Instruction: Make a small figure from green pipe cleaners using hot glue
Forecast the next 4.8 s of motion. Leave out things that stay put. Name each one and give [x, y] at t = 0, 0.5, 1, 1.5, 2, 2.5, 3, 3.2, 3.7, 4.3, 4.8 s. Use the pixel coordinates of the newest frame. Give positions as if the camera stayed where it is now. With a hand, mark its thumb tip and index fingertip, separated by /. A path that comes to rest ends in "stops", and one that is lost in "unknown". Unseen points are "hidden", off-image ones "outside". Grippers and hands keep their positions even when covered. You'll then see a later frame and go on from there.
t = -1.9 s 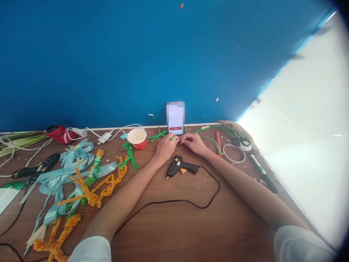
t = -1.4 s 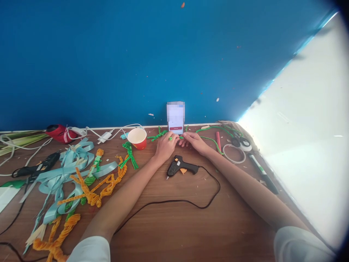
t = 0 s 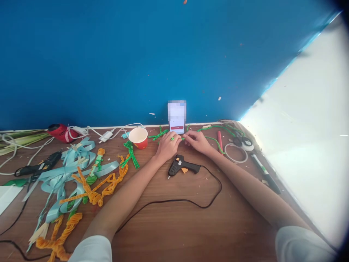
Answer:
right hand: [185, 135]/[185, 141] [184, 141]/[185, 144] [185, 142]/[183, 146] [185, 135]/[184, 144] [184, 143]/[187, 146] [184, 140]/[185, 145] [183, 140]/[185, 144] [184, 142]/[186, 145] [184, 140]/[185, 140] [185, 142]/[186, 145] [186, 144]/[187, 147]

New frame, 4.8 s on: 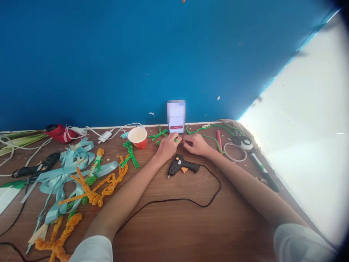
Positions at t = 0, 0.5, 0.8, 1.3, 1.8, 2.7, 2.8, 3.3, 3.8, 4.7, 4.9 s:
green pipe cleaner figure: [176, 139] [179, 135] [177, 132] [178, 132] [177, 134] [184, 137] [185, 139] [181, 135] [182, 134] [178, 132] [178, 131]
left hand: [179, 140]/[179, 142] [179, 138]/[180, 127] [177, 136]/[173, 129] [178, 137]/[179, 132] [177, 137]/[177, 135] [180, 140]/[183, 139] [179, 140]/[183, 139] [174, 138]/[179, 137] [176, 137]/[178, 135] [174, 136]/[176, 135] [174, 136]/[176, 135]
right hand: [185, 143]/[186, 147] [191, 132]/[192, 137] [195, 128]/[196, 134] [193, 129]/[190, 127] [184, 138]/[180, 136] [184, 133]/[182, 129] [185, 131]/[184, 132] [190, 135]/[184, 133] [188, 133]/[185, 132] [188, 131]/[189, 129] [186, 132]/[186, 130]

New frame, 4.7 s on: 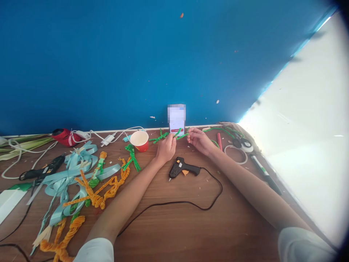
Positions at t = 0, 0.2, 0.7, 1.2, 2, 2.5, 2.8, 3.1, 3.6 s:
green pipe cleaner figure: [179, 135] [179, 134] [178, 135] [180, 135] [182, 136] [184, 138] [184, 139] [184, 140] [187, 138]
left hand: [174, 139]/[177, 138] [175, 139]/[177, 138] [175, 139]/[177, 139] [175, 140]/[177, 139] [177, 141]/[179, 142] [180, 143]/[180, 146] [181, 143]/[181, 147] [181, 143]/[182, 145] [182, 142]/[183, 139]
right hand: [189, 134]/[190, 132] [187, 135]/[187, 133] [186, 136]/[185, 134] [186, 136]/[188, 136] [187, 133]/[185, 137] [185, 135]/[185, 135] [186, 134]/[187, 134] [186, 133]/[188, 134] [194, 128]/[196, 129]

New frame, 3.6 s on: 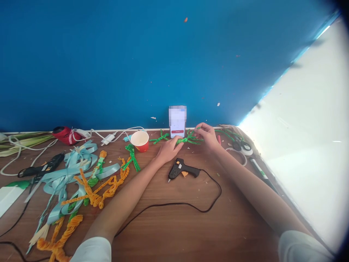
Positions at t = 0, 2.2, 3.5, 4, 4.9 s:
green pipe cleaner figure: [187, 139] [173, 132] [183, 143] stops
left hand: [182, 143]/[183, 140] [175, 135]/[176, 137] [181, 145]/[179, 148] [182, 147]/[180, 150] [180, 145]/[179, 148]
right hand: [194, 129]/[196, 131] [186, 144]/[185, 144] stops

